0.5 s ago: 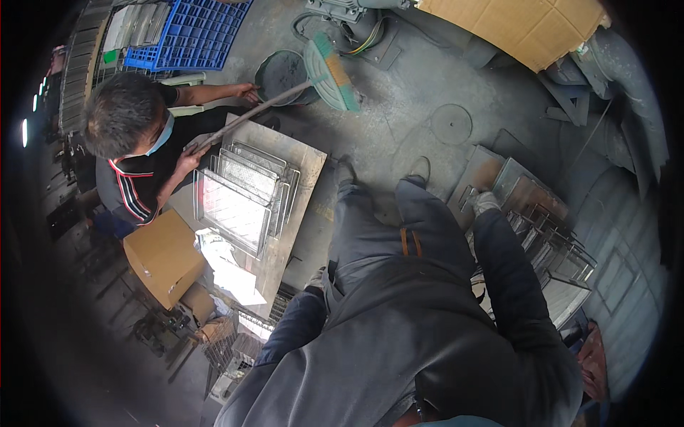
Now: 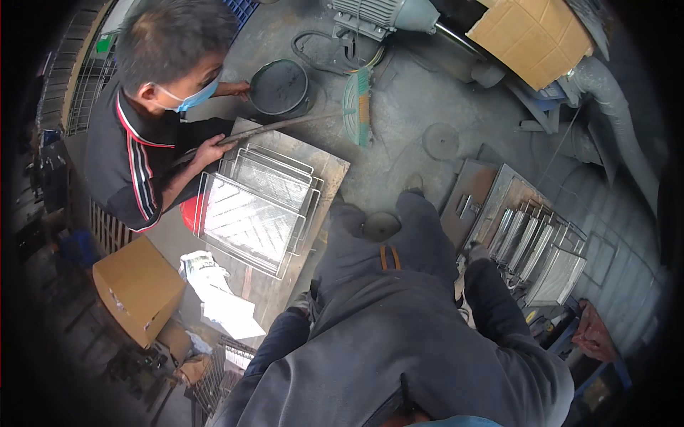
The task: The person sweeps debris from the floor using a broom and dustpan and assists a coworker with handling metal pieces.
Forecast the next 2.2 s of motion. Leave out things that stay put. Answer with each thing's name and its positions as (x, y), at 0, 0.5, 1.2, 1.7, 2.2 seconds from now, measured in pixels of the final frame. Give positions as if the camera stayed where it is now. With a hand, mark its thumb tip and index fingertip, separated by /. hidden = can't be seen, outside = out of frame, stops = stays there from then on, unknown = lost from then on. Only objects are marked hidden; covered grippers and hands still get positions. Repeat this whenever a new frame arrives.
left hand: (316, 297)/(314, 295) (298, 309)/(295, 309) (288, 296)/(283, 295) (290, 301)/(287, 301) (292, 304)/(289, 301)
right hand: (458, 244)/(458, 243) (425, 219)/(431, 209) (434, 252)/(441, 246) (428, 274)/(434, 263) (414, 216)/(424, 202)

